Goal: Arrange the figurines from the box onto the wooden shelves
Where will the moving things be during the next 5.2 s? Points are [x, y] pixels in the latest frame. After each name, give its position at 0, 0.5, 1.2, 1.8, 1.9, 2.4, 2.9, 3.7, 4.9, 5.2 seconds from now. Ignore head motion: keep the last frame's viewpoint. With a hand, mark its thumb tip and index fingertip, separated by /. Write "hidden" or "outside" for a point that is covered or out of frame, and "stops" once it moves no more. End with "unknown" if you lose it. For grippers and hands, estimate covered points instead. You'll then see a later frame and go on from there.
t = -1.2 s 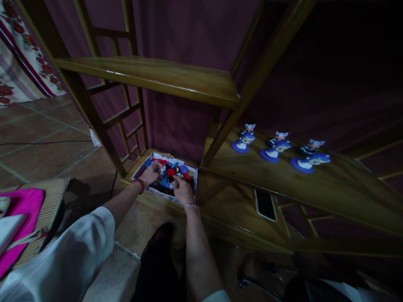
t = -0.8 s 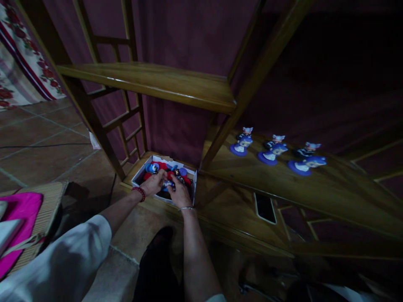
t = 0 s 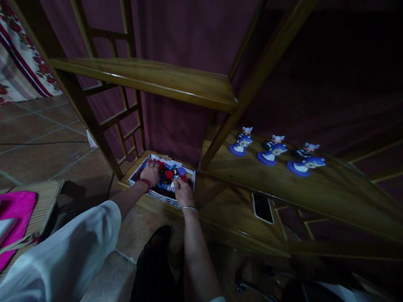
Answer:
blue and white figurine: [176, 182] [176, 184] [176, 184] [178, 184] [177, 185] [181, 194] [184, 208] [194, 298] hidden hidden
round purple figurine base: hidden hidden hidden hidden hidden [168, 183] [167, 212] outside hidden hidden
left hand: [157, 175]/[159, 164] [158, 171]/[159, 163] [158, 170]/[157, 167] [160, 169]/[159, 160] [161, 170]/[160, 160] [166, 183]/[171, 176] [164, 211]/[172, 201] [174, 294]/[181, 286] unknown
right hand: [176, 182]/[172, 181] [174, 184]/[172, 180] [174, 184]/[172, 180] [176, 184]/[176, 181] [176, 185]/[175, 181] [177, 193]/[178, 189] [180, 208]/[180, 201] outside/[195, 261] unknown

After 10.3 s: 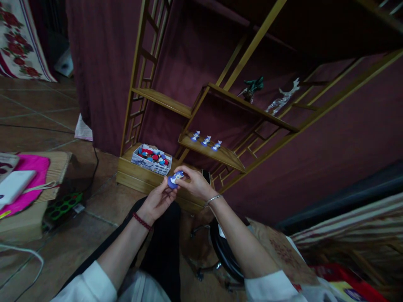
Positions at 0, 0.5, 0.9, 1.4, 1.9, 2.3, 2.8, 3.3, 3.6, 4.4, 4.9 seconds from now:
blue and white figurine: [178, 176] [178, 176] [178, 175] [179, 177] [179, 180] [182, 180] [189, 168] [196, 164] [197, 162] [197, 160] [199, 159]
round purple figurine base: [172, 182] [172, 183] [172, 182] [172, 183] [175, 186] [177, 185] [185, 174] [192, 170] [193, 168] [194, 165] [196, 165]
left hand: [167, 178]/[175, 181] [167, 178]/[174, 181] [167, 178]/[173, 181] [169, 180]/[174, 181] [172, 183]/[178, 184] [174, 183]/[178, 183] [182, 172]/[186, 172] [189, 167]/[192, 168] [191, 166]/[193, 166] [191, 163]/[194, 163] [192, 163]/[195, 162]
right hand: [176, 181]/[174, 174] [177, 181]/[175, 174] [176, 180]/[176, 174] [178, 181]/[177, 175] [180, 185]/[177, 179] [182, 184]/[179, 177] [188, 173]/[187, 164] [195, 168]/[193, 161] [197, 166]/[195, 160] [198, 162]/[197, 157] [199, 161]/[197, 160]

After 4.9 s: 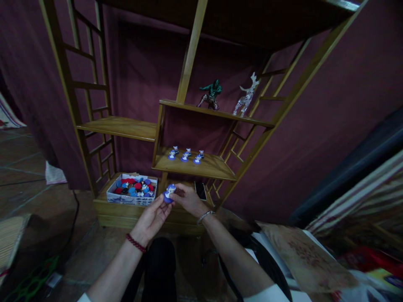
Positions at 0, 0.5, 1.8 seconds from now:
blue and white figurine: [171, 190] [171, 194] [184, 188]
round purple figurine base: [168, 198] [168, 201] [182, 194]
left hand: [164, 197]/[167, 195] [165, 199]/[167, 197] [179, 195]/[178, 195]
right hand: [169, 195]/[168, 192] [170, 198]/[169, 193] [179, 199]/[181, 192]

